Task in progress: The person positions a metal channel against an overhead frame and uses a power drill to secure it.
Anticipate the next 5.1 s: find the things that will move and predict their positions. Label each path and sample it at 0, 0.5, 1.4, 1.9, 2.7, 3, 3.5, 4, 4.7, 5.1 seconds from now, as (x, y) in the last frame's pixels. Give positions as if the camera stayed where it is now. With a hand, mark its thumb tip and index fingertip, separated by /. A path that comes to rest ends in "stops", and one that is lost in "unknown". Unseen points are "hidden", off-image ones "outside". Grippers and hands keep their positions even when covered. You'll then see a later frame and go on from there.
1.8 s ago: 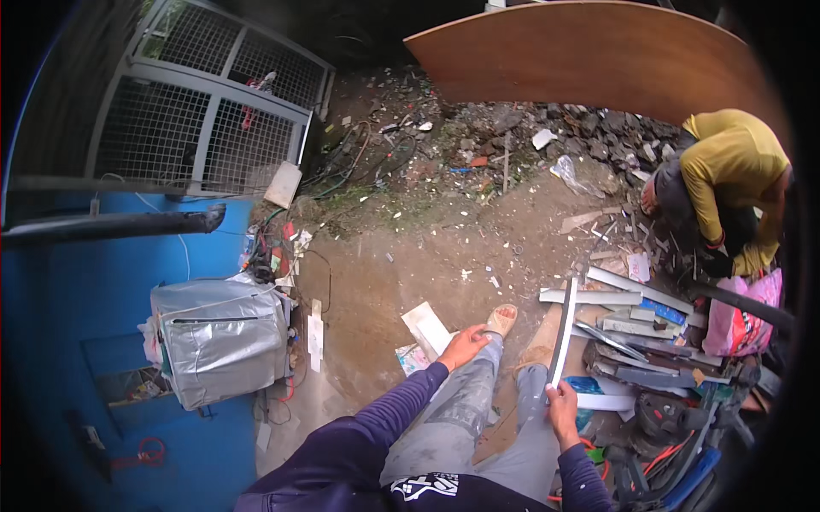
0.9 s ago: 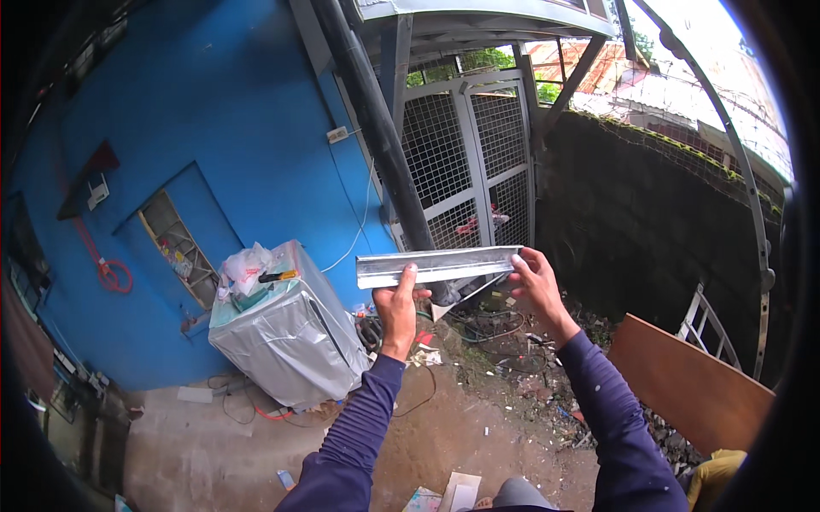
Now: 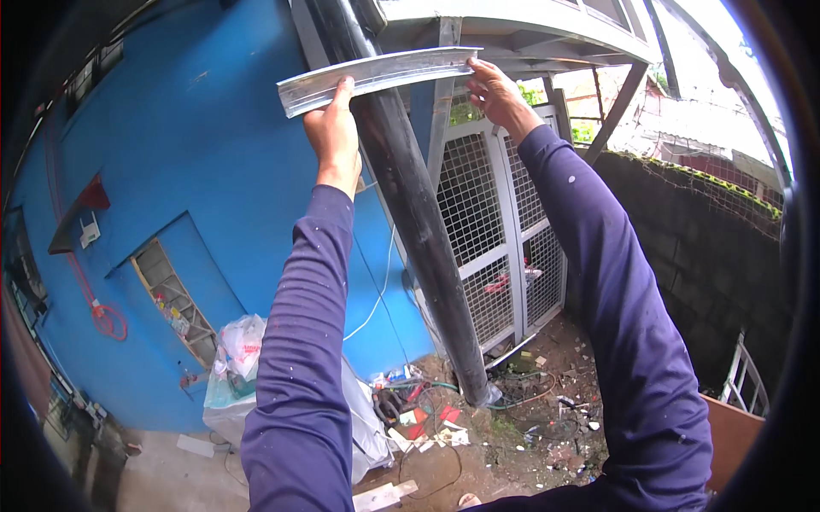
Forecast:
silver metal channel: (379, 73) (372, 64) (384, 54) (385, 58) (475, 117) (408, 105) (388, 104) (389, 102) (400, 117) (396, 112)
left hand: (348, 79)/(343, 79) (373, 60)/(361, 59) (327, 65)/(317, 75) (334, 70)/(320, 79) (337, 149)/(343, 150) (326, 129)/(339, 131) (302, 129)/(305, 127) (302, 124)/(304, 118) (313, 133)/(316, 147) (304, 130)/(304, 151)
right hand: (471, 64)/(470, 65) (456, 47)/(455, 50) (464, 41)/(464, 49) (461, 41)/(460, 49) (538, 105)/(543, 110) (471, 89)/(476, 91) (454, 92)/(459, 95) (454, 84)/(456, 86) (467, 107)/(466, 104) (461, 101)/(458, 103)

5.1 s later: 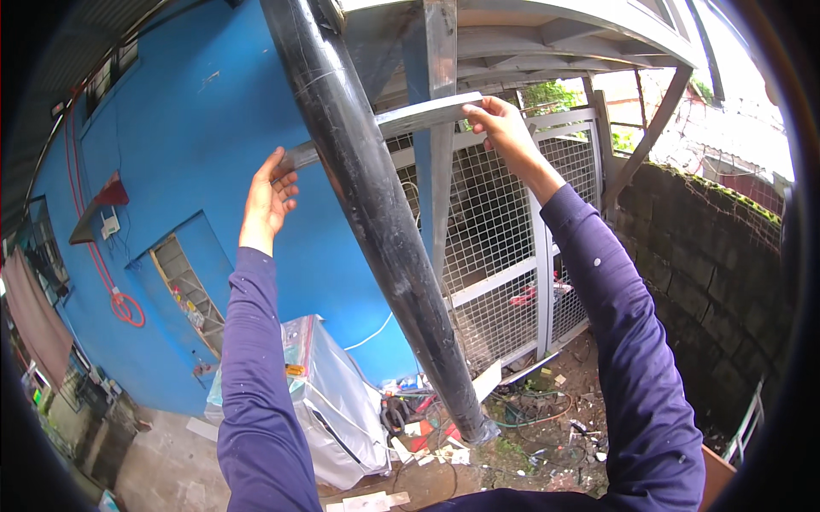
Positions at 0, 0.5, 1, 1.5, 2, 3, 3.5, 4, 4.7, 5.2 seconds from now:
silver metal channel: (384, 124) (384, 124) (377, 124) (382, 132) (518, 119) (364, 72) (359, 69) (360, 68) (307, 28) (290, 20)
left hand: (278, 150)/(286, 171) (284, 157)/(277, 141) (268, 154)/(261, 140) (283, 170)/(278, 155) (293, 170)/(302, 161) (258, 109)/(259, 109) (256, 105)/(257, 103) (256, 105)/(255, 103) (190, 90)/(192, 91) (184, 72)/(183, 73)
right hand: (467, 109)/(465, 111) (469, 98)/(477, 91) (456, 103)/(461, 100) (460, 102)/(464, 103) (586, 138)/(582, 137) (471, 37)/(461, 40) (470, 36)/(462, 41) (469, 38)/(467, 46) outside outside

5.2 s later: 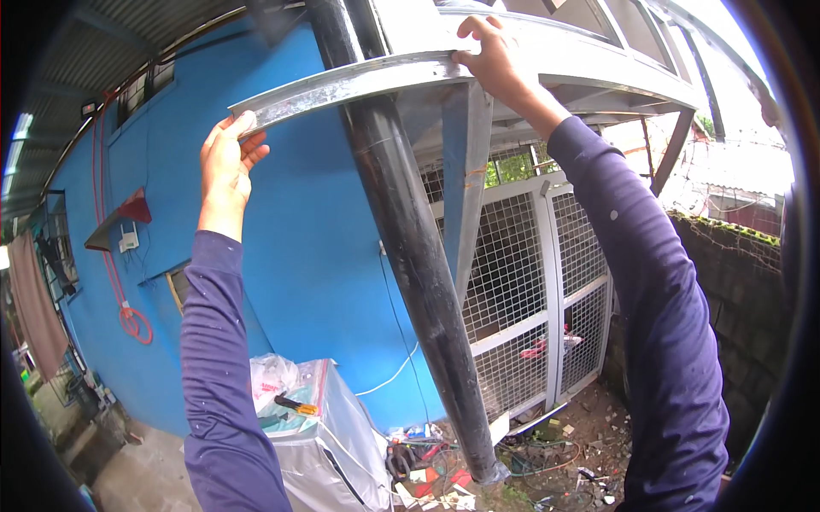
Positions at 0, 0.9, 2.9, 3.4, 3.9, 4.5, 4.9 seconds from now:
silver metal channel: (352, 81) (356, 78) (352, 74) (346, 64) (348, 69) stops
left hand: (250, 111)/(246, 111) (379, 120)/(333, 126) (398, 120)/(372, 114) (401, 110)/(373, 104) stops
right hand: (458, 48)/(466, 37) (459, 48)/(459, 44) stops

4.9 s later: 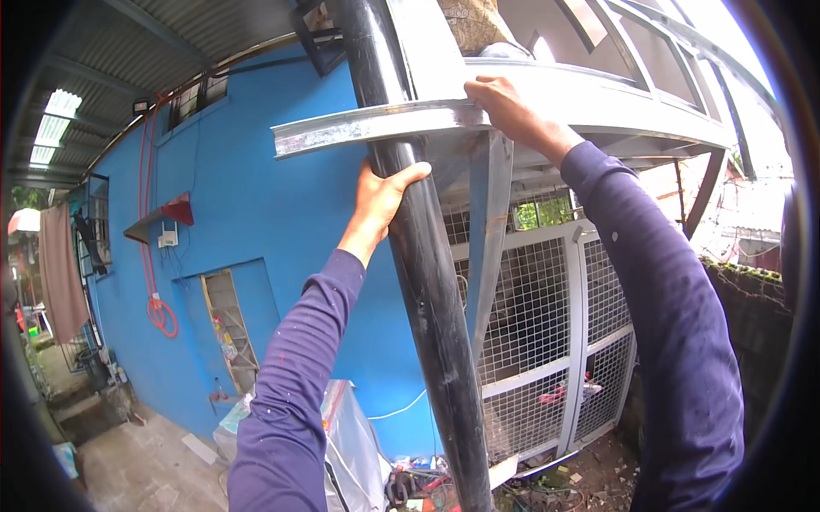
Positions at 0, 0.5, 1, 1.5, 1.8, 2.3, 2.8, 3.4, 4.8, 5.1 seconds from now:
left hand: (426, 166)/(406, 155) (424, 168)/(404, 156) (425, 169)/(401, 155) (427, 167)/(404, 154) (425, 168)/(403, 154) (415, 165)/(397, 152) (411, 169)/(393, 158) (410, 169)/(390, 155) (409, 171)/(395, 162) (407, 172)/(393, 165)
right hand: (481, 99)/(481, 98) (477, 97)/(478, 96) (485, 100)/(482, 98) (480, 99)/(481, 98) (480, 99)/(480, 97) (481, 97)/(482, 95) (483, 95)/(481, 93) (462, 118)/(484, 125) (493, 121)/(466, 109) (484, 125)/(466, 110)

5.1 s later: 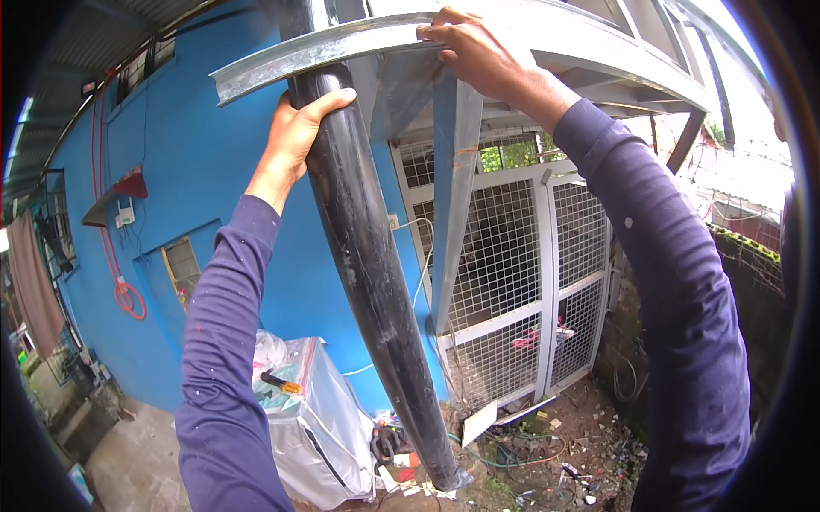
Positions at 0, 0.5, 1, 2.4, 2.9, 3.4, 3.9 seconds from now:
right hand: (446, 45)/(424, 29) (436, 48)/(425, 30) (425, 56)/(429, 31) (424, 55)/(429, 30) (428, 56)/(433, 32) (436, 51)/(433, 31) (460, 39)/(435, 34)

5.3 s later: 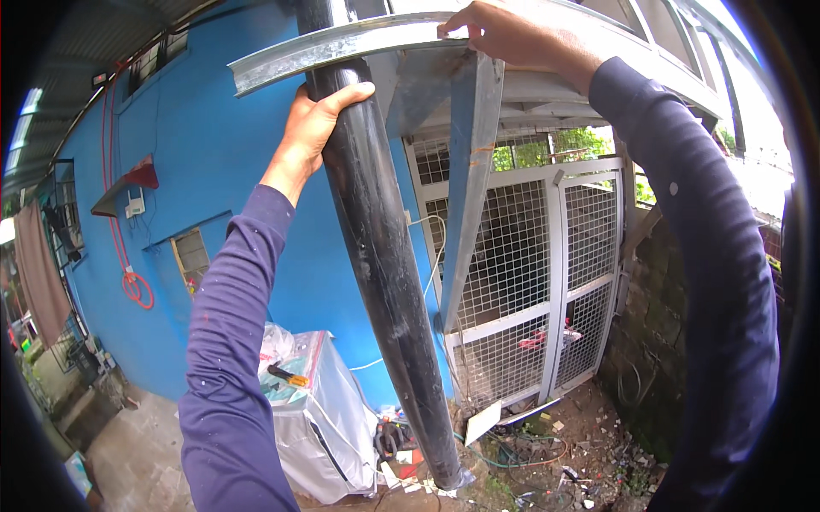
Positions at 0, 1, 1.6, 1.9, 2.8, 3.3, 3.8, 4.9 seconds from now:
silver metal channel: (350, 42) (352, 40) (356, 43) (351, 41) (263, 341) (262, 455) (261, 490) outside
left hand: (371, 90)/(355, 84) (374, 88)/(358, 83) (375, 88)/(356, 81) (375, 88)/(358, 82) (279, 93)/(277, 106) outside/(353, 509) (266, 511)/(252, 493) outside

